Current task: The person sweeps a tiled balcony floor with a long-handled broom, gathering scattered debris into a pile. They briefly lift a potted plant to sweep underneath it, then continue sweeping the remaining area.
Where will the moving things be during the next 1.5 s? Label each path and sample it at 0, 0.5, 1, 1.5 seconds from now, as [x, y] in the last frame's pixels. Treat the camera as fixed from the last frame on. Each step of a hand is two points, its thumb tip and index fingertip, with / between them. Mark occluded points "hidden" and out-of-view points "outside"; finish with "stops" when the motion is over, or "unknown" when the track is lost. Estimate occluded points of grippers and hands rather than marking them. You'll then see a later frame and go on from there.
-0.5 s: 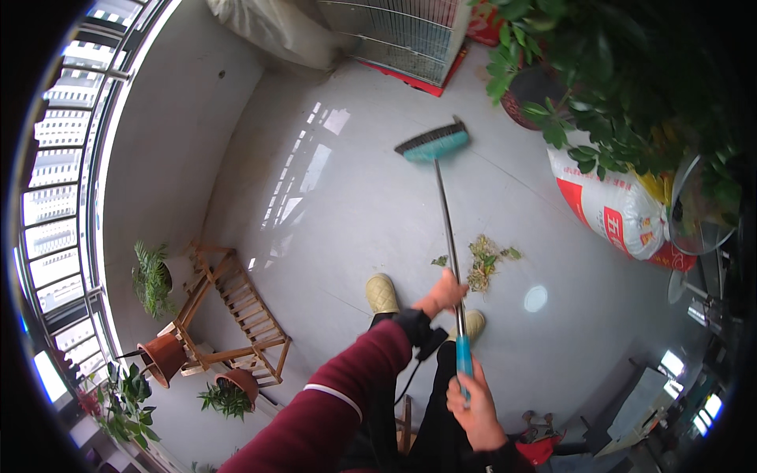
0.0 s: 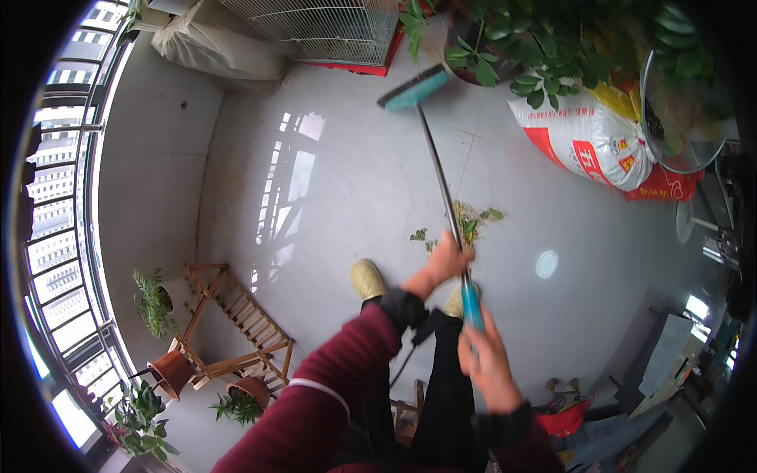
long-handled teal broom: [447, 201] [475, 285] [309, 224] [396, 249]
left hand: [472, 255]/[455, 247] [489, 324]/[476, 316] [342, 233]/[342, 236] [278, 298]/[297, 295]
right hand: [469, 332]/[473, 308] [491, 430]/[493, 410] [370, 318]/[370, 286] [462, 410]/[459, 385]

